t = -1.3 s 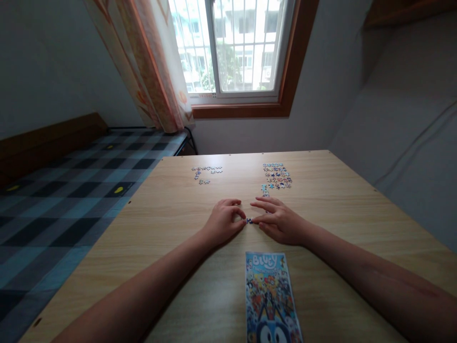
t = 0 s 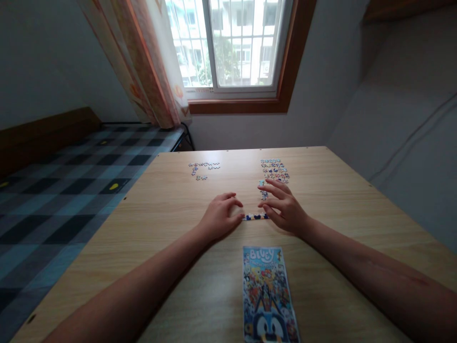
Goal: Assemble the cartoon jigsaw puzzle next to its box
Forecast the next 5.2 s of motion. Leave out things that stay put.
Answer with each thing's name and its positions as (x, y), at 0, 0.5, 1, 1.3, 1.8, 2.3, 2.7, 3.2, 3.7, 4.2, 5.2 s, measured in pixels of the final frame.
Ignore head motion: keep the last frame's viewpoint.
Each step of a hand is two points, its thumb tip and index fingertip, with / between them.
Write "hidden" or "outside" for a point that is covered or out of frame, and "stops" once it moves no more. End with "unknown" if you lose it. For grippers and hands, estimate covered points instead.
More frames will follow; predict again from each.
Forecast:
blue-purple patterned puzzle piece: (195, 170) (195, 170) (195, 170) (195, 170) (195, 170) (195, 170) (195, 170) (194, 173) (182, 182) (181, 186) (180, 187)
left hand: (241, 214)/(242, 209) (243, 211)/(243, 208) (243, 210)/(244, 203) (237, 208)/(242, 205) (220, 205)/(220, 209) (187, 190)/(188, 189) (189, 182)/(183, 177) (192, 175)/(192, 171) (181, 182)/(179, 183) (182, 186)/(180, 189) (179, 188)/(179, 182)
right hand: (266, 207)/(259, 209) (272, 202)/(269, 208) (271, 202)/(276, 214) (270, 201)/(279, 214) (270, 202)/(276, 213) (269, 202)/(283, 214) (270, 200)/(285, 213) (272, 200)/(289, 212) (275, 201)/(294, 212) (274, 201)/(293, 212) (272, 202)/(291, 214)

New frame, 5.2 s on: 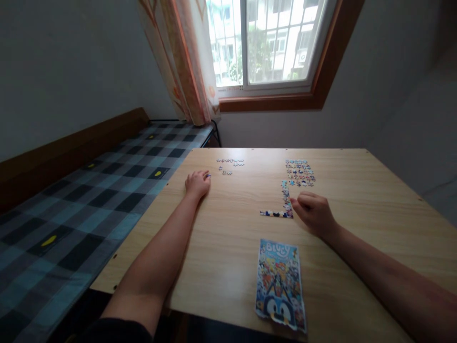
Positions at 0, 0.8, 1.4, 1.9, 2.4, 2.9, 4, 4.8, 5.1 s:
blue-purple patterned puzzle piece: (208, 175) (209, 176) (223, 176) (264, 203) stops
left hand: (207, 176)/(208, 171) (209, 177)/(208, 177) (226, 179)/(224, 178) (263, 201)/(266, 199) (264, 203)/(266, 201) (263, 206)/(264, 203) (260, 203)/(257, 200) (260, 210)/(252, 204) (259, 210)/(251, 204)
right hand: (292, 199)/(310, 213) (294, 199)/(312, 212) (280, 206)/(275, 205) (275, 212)/(269, 212) (277, 211)/(272, 212) (278, 211)/(274, 212) (276, 202)/(273, 204) (266, 206)/(263, 206) (266, 204)/(263, 206)

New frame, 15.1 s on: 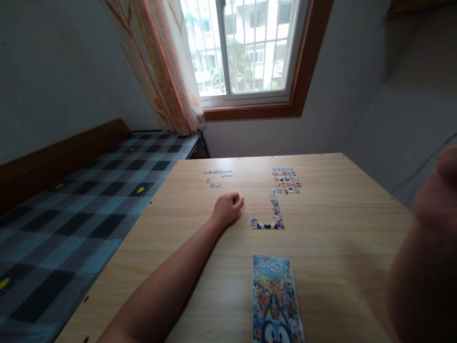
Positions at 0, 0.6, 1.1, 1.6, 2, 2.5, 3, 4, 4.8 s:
light blue edge puzzle piece: (229, 175) (229, 175) (229, 175) (229, 175) (229, 175) (229, 175) (227, 175) (260, 192) (267, 190)
left hand: (242, 200)/(235, 208) (240, 201)/(233, 209) (240, 204)/(238, 211) (241, 188)/(240, 190) (239, 188)/(232, 179) (237, 186)/(227, 178) (236, 186)/(227, 179) (255, 192)/(259, 193) (263, 191)/(262, 191)

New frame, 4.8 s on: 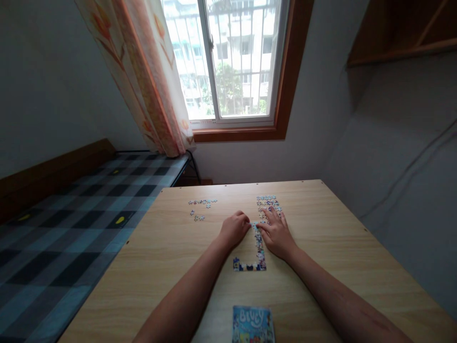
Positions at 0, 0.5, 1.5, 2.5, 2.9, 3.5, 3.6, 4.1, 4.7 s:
light blue edge puzzle piece: (208, 206) (208, 206) (208, 206) (209, 208) (242, 218) (238, 216) (237, 217) (239, 219) (246, 224)
left hand: (249, 225)/(249, 225) (251, 223)/(250, 224) (247, 221)/(249, 223) (217, 216)/(220, 214) (240, 218)/(243, 219) (235, 218)/(238, 215) (237, 218)/(238, 215) (239, 219)/(240, 219) (241, 224)/(244, 223)

